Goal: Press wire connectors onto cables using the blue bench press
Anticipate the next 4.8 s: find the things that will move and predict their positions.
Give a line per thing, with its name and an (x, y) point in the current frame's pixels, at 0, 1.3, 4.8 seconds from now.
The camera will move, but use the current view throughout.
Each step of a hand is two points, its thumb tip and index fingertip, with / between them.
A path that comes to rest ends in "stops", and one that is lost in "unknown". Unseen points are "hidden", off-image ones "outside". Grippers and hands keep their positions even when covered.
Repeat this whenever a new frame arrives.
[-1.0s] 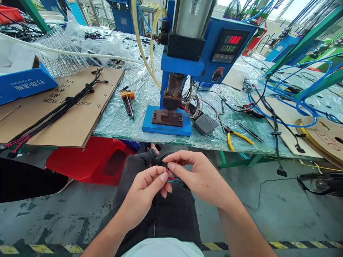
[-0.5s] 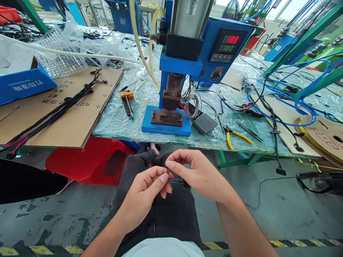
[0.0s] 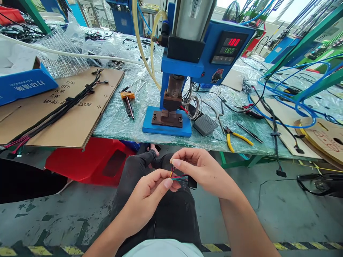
black sleeved cable with coloured wires and connectors: (176, 178) (172, 172) (219, 177)
left hand: (173, 177)/(178, 179) (160, 179)/(161, 163) (183, 171)/(181, 163)
right hand: (172, 160)/(172, 168) (159, 182)/(153, 187) (231, 179)/(225, 175)

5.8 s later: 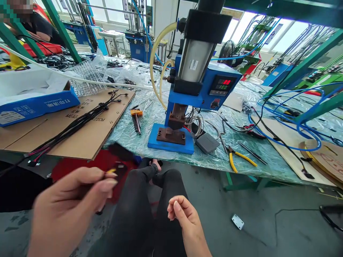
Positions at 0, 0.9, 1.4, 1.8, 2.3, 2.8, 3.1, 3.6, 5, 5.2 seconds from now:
black sleeved cable with coloured wires and connectors: (114, 171) (216, 174) (171, 178) (175, 181) (171, 179) (173, 180) (172, 178) (168, 177) (174, 153) (174, 149)
left hand: (128, 178)/(118, 177) (203, 180)/(209, 181) (169, 181)/(172, 186) (173, 187)/(175, 186) (171, 184)/(173, 184) (173, 187)/(178, 188) (173, 183)/(173, 185) (168, 180)/(168, 181) (174, 150)/(173, 154) (174, 146)/(173, 149)
right hand: (175, 200)/(168, 204) (233, 166)/(228, 152) (182, 172)/(177, 164) (182, 170)/(176, 162) (183, 175)/(174, 163) (180, 168)/(175, 166) (181, 171)/(174, 168) (175, 175)/(170, 174) (180, 149)/(176, 150) (181, 147)/(176, 146)

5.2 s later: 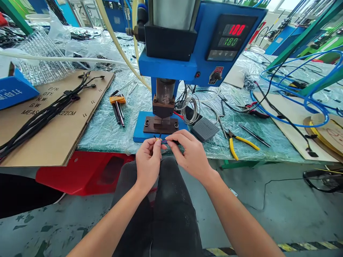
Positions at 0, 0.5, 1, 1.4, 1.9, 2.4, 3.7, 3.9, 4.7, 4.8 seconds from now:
black sleeved cable with coloured wires and connectors: (163, 143) (162, 132) (163, 133) (163, 132) (165, 130) (165, 127) (165, 128) (165, 128) (170, 156) (171, 159)
left hand: (162, 140)/(162, 143) (166, 124)/(165, 130) (166, 125)/(166, 129) (165, 124)/(164, 131) (164, 124)/(164, 130) (164, 125)/(163, 130) (163, 125)/(163, 131) (163, 125)/(163, 131) (170, 153)/(169, 163) (170, 156)/(169, 166)
right hand: (172, 141)/(165, 140) (173, 132)/(162, 124) (172, 132)/(162, 122) (171, 133)/(162, 123) (176, 132)/(171, 120) (202, 134)/(207, 124) (202, 134)/(206, 125) (201, 135)/(207, 125) (197, 142)/(191, 133) (183, 148)/(175, 144)

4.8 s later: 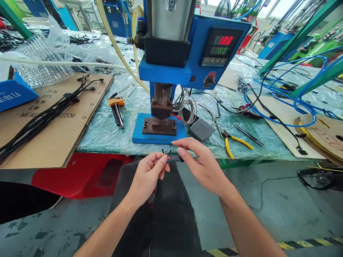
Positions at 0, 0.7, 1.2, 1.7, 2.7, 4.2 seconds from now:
black sleeved cable with coloured wires and connectors: (169, 158) (168, 162) (169, 161) (168, 160) (164, 136) (162, 132)
left hand: (169, 155)/(168, 165) (169, 161)/(170, 163) (168, 159)/(170, 157) (170, 156)/(170, 157) (165, 129)/(165, 131) (165, 125)/(165, 129)
right hand: (181, 147)/(173, 143) (169, 151)/(165, 159) (168, 150)/(167, 157) (167, 148)/(166, 154) (172, 134)/(162, 132) (169, 130)/(162, 124)

